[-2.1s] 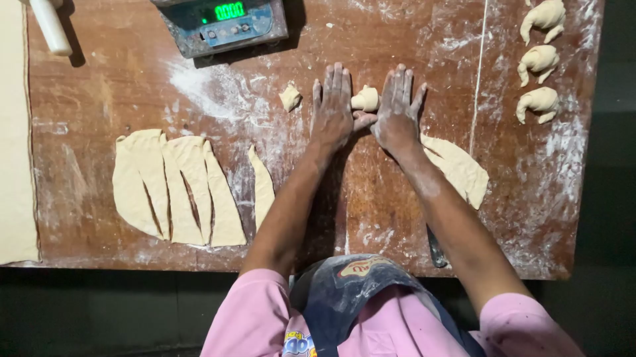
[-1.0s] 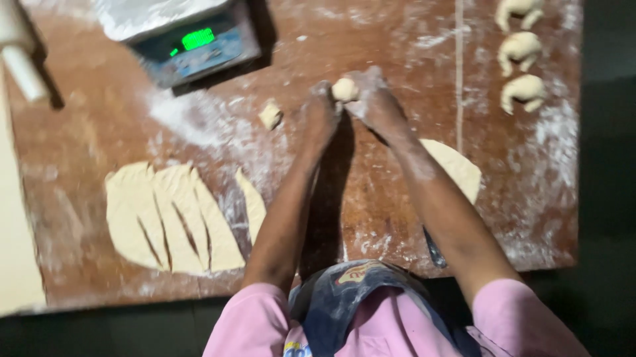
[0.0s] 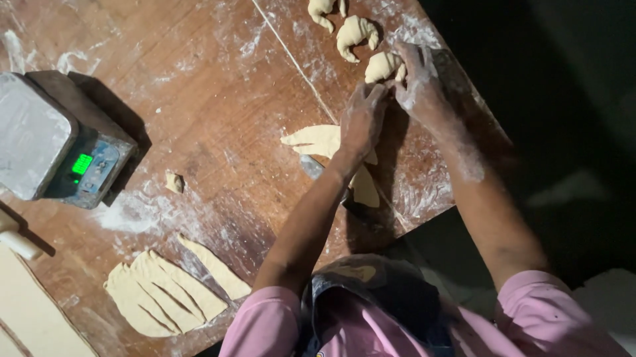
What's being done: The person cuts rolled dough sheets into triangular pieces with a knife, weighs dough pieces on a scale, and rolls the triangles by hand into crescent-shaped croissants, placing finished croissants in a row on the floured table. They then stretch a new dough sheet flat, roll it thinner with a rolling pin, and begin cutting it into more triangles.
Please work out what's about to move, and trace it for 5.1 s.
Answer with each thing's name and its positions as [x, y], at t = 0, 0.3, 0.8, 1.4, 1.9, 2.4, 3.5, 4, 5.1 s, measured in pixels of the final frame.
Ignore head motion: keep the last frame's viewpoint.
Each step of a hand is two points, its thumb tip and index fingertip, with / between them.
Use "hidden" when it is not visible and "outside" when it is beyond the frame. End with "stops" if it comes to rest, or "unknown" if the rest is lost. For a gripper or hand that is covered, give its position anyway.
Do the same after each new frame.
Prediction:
dough croissant: [384, 67] [242, 133] stops
croissant dough piece: [196, 289] [196, 289] [196, 289] [196, 289] [173, 264] [182, 272] hidden hidden outside
black-handled knife: [323, 177] [323, 177] [270, 204] [210, 241] [207, 236] [213, 200] [219, 195] [222, 189] [125, 261]
small dough scrap: [174, 181] [174, 181] [174, 181] [174, 181] [174, 181] [174, 181] [174, 181] [174, 181] [10, 174]
left hand: [381, 102]/[381, 85] [319, 118]/[319, 103] [245, 254]/[237, 252] [230, 257]/[226, 254] [214, 261]/[207, 272] [215, 266]/[206, 277] outside [6, 180]/[15, 189] [18, 169]/[17, 167]
right hand: [393, 87]/[396, 41] [400, 92]/[403, 69] [355, 177]/[346, 150] [297, 203]/[280, 177] [286, 203]/[266, 181] [280, 178]/[276, 160] [282, 201]/[280, 182] [283, 198]/[277, 180] [5, 172]/outside

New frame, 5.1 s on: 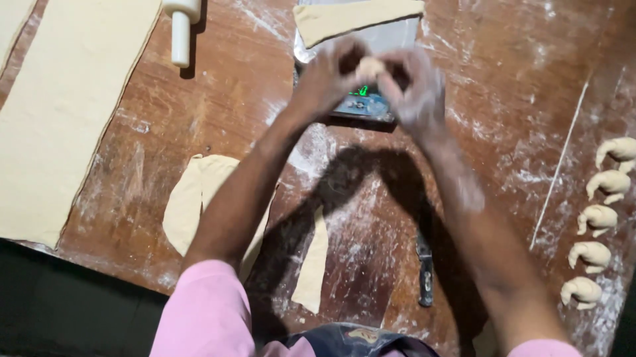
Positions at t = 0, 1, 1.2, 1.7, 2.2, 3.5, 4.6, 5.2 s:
croissant dough piece: [353, 17] [380, 4] [375, 14] [358, 22] [366, 27] [395, 222] [412, 229] [406, 225]
black-handled knife: [424, 258] [424, 258] [424, 258] [424, 258] [436, 265] [453, 344] hidden [450, 301]
left hand: [377, 74]/[365, 66] [353, 61]/[344, 20] [357, 63]/[345, 22] [320, 22]/outside [326, 27]/[312, 11] [385, 257]/[389, 246] [400, 273]/[396, 255] [385, 258]/[384, 248]
right hand: [379, 70]/[384, 61] [377, 44]/[359, 11] [386, 52]/[366, 10] [442, 250]/[441, 243] [402, 286]/[417, 269] [413, 338]/[421, 332] [413, 339]/[416, 331] [403, 270]/[407, 261]

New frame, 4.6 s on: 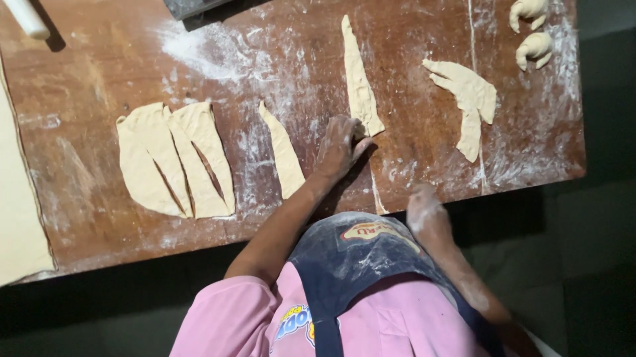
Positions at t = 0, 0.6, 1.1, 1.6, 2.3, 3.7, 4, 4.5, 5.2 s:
croissant dough piece: [359, 87] [353, 87] [357, 86] [350, 83] [343, 68] [344, 91] [346, 92] [342, 78] [348, 75]
left hand: [371, 141]/[359, 124] [355, 135]/[351, 126] [360, 139]/[350, 123] [337, 120]/[344, 116] [343, 114]/[342, 90] [363, 151]/[337, 114] [360, 122]/[326, 81] [354, 108]/[320, 67] [361, 123]/[332, 82]
right hand: [414, 200]/[416, 193] [370, 135]/[371, 124] [379, 131]/[377, 121] [375, 110]/[373, 105] [372, 106]/[366, 89] [347, 152]/[368, 101] [361, 112]/[366, 72] [361, 99]/[363, 60] [348, 108]/[376, 68]

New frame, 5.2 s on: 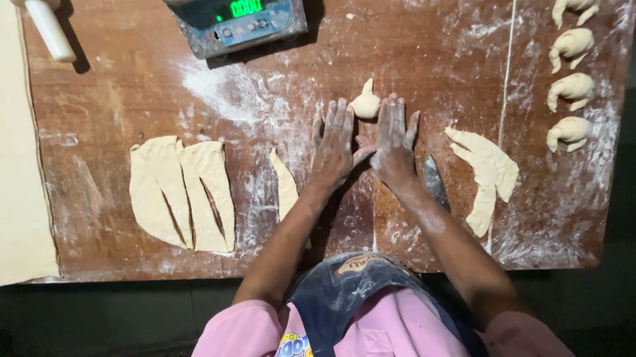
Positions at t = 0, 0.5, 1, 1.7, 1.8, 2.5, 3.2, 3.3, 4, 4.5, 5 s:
croissant dough piece: [366, 104] [364, 81] [366, 71] [354, 100] [379, 119] [530, 181] stops
croissant dough piece: [217, 186] [217, 186] [217, 186] [217, 186] [217, 186] [217, 186] [217, 186] [217, 186] [212, 149] [186, 154] [223, 90]
black-handled knife: [434, 182] [434, 182] [434, 182] [434, 182] [434, 182] [434, 182] [434, 182] [504, 227] [328, 166] [332, 163] [367, 145]
left hand: [374, 150]/[348, 109] [374, 99]/[341, 58] [361, 97]/[344, 58] [356, 109]/[347, 103] [375, 128]/[369, 117] [521, 199]/[530, 177] [422, 219]/[423, 212] [382, 224]/[382, 212] [198, 102]/[192, 84] [185, 107]/[186, 99] [229, 65]/[220, 52]
right hand: [361, 133]/[394, 100] [358, 99]/[394, 56] [369, 100]/[391, 66] [369, 113]/[369, 95] [387, 134]/[392, 110] [525, 201]/[552, 175] [476, 243]/[487, 233] [459, 244]/[475, 225] [378, 186]/[387, 162] [374, 181]/[381, 161] [369, 168]/[375, 152]

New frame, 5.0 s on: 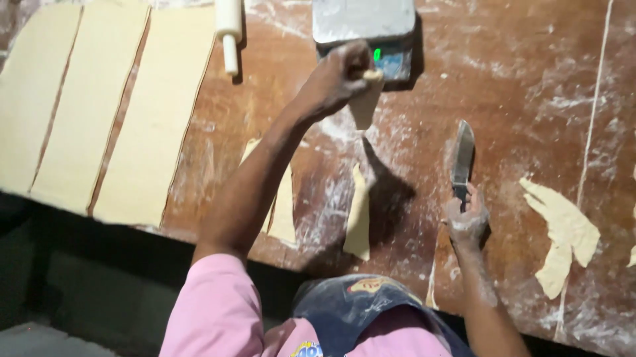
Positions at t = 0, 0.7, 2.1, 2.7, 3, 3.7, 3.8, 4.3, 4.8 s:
croissant dough piece: [366, 97] outside outside [393, 61] [438, 94] [432, 161] stops
black-handled knife: [462, 166] [467, 156] [457, 161] [476, 182] [500, 222] [445, 228] [440, 228] [431, 214] [489, 223]
left hand: [371, 83]/[367, 74] outside outside [398, 14]/outside [430, 87]/[420, 66] [413, 206]/[411, 188] [421, 206]/[418, 187] [422, 201]/[419, 194] [425, 206]/[420, 189]
right hand: [454, 198]/[462, 184] [453, 197]/[469, 183] [448, 197]/[463, 184] [452, 203]/[462, 189] [463, 227]/[476, 217] [430, 254]/[436, 248] [430, 253]/[436, 248] [422, 248]/[429, 245] [483, 255]/[503, 237]

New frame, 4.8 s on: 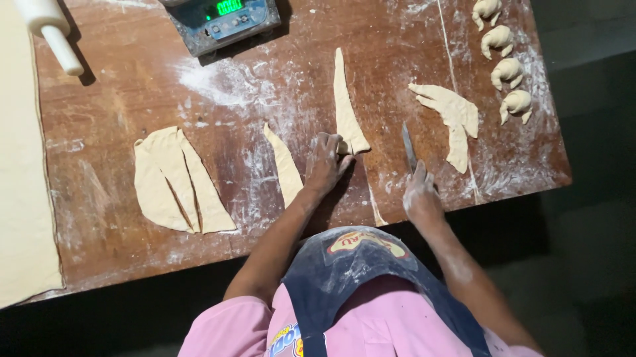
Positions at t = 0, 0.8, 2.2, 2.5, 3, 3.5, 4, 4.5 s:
croissant dough piece: [346, 114] [349, 110] [348, 118] [349, 133] [347, 131] [350, 119] [352, 107] [354, 103]
black-handled knife: [410, 154] [423, 159] stops
left hand: [351, 157]/[342, 141] [337, 139]/[333, 135] [341, 161]/[338, 140] [357, 174]/[333, 144] [356, 181]/[328, 139] [355, 149]/[328, 106] [357, 132]/[325, 91] [358, 128]/[327, 89]
right hand: [411, 186]/[424, 164] [372, 137]/[373, 133] [366, 152]/[364, 136] [354, 169]/[368, 140] [349, 172]/[370, 135] [346, 144]/[377, 105] [361, 126]/[381, 92] [360, 128]/[380, 97]

